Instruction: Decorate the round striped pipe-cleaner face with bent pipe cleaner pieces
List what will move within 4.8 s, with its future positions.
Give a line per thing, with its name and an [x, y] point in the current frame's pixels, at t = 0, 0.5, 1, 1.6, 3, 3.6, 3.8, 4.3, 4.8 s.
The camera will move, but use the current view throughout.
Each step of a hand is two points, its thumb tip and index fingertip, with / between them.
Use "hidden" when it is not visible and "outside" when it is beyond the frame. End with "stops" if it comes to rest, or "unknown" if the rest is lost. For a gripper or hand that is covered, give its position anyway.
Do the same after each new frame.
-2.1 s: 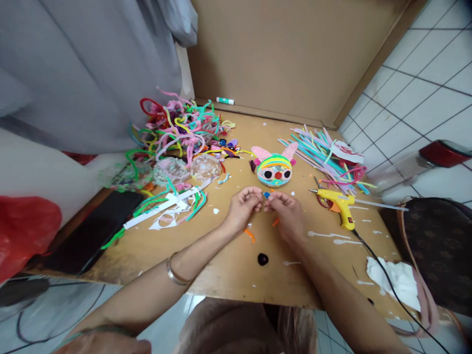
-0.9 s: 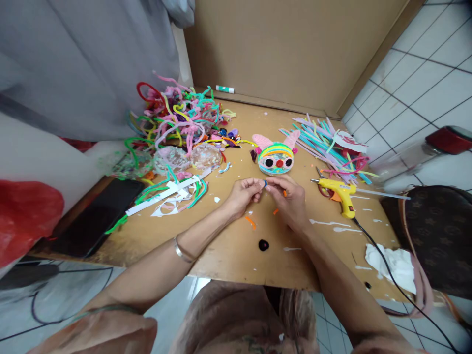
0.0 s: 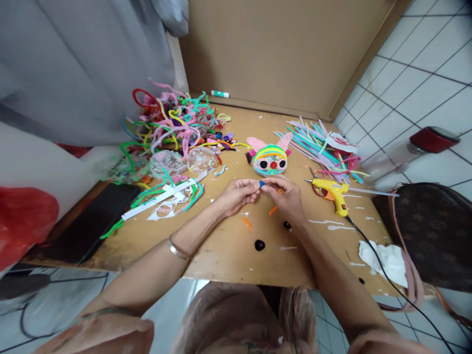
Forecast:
left hand: [263, 186]/[261, 190] [263, 186]/[260, 190] [261, 182]/[260, 189] [264, 186]/[260, 189] [264, 184]/[259, 188] [259, 187]/[257, 188] [259, 183]/[256, 184] [263, 183]/[256, 177] [257, 187]/[256, 174]

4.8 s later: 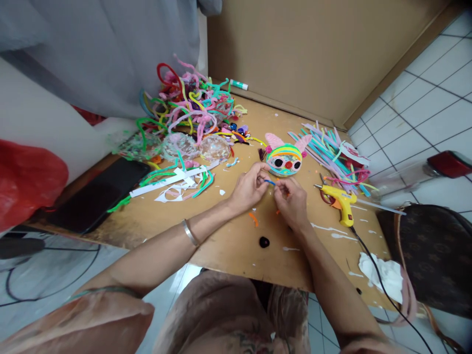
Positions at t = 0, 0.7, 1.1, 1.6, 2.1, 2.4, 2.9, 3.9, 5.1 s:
short blue pipe cleaner piece: [270, 183] [272, 187] [274, 182] [273, 180] [273, 183] [272, 184] [272, 185] [273, 186] [275, 192]
left hand: [268, 185]/[269, 171] [268, 186]/[274, 188] [271, 182]/[275, 179] [275, 188]/[272, 184] [272, 189]/[272, 192] [270, 188]/[266, 195] [267, 193]/[267, 198] [277, 193]/[271, 198] [276, 191]/[271, 197]
right hand: [277, 188]/[273, 189] [274, 190]/[274, 193] [277, 183]/[278, 189] [275, 185]/[274, 188] [275, 187]/[275, 193] [275, 188]/[273, 195] [272, 192]/[275, 200] [275, 186]/[275, 185] [278, 192]/[273, 194]

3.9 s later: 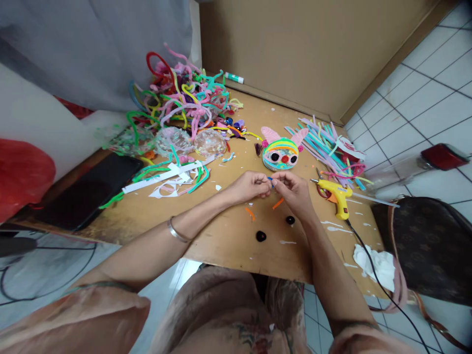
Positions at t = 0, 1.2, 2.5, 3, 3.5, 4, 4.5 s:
left hand: [274, 187]/[268, 193] [273, 185]/[268, 191] [274, 183]/[268, 184] [272, 181]/[270, 182] stops
right hand: [272, 181]/[271, 180] [275, 187]/[270, 189] [272, 183]/[270, 185] [268, 184]/[272, 183] [271, 180]/[276, 174] [276, 175]/[281, 173] [272, 177]/[273, 178]

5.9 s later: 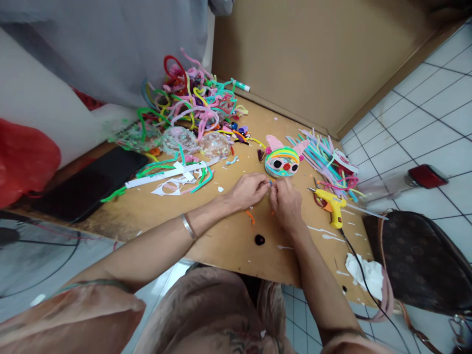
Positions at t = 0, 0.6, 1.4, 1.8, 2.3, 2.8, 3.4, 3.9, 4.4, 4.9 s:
short blue pipe cleaner piece: [270, 184] [267, 187] [267, 187] [269, 185] [269, 185] [271, 187] [266, 156] [270, 165] [274, 169] [268, 162]
left hand: [267, 185]/[267, 191] [263, 183]/[261, 189] [264, 188]/[262, 193] [265, 187]/[265, 191] [267, 174]/[264, 176] [272, 186]/[271, 185] [270, 155]/[266, 155] [274, 165]/[270, 164] [272, 162]/[269, 161] [271, 161]/[265, 162]
right hand: [272, 186]/[270, 190] [272, 189]/[269, 194] [271, 188]/[266, 190] [272, 188]/[270, 192] [275, 184]/[271, 188] [275, 182]/[273, 188] [302, 158]/[301, 155] [271, 167]/[268, 163] [281, 168]/[275, 169] [285, 167]/[283, 162]

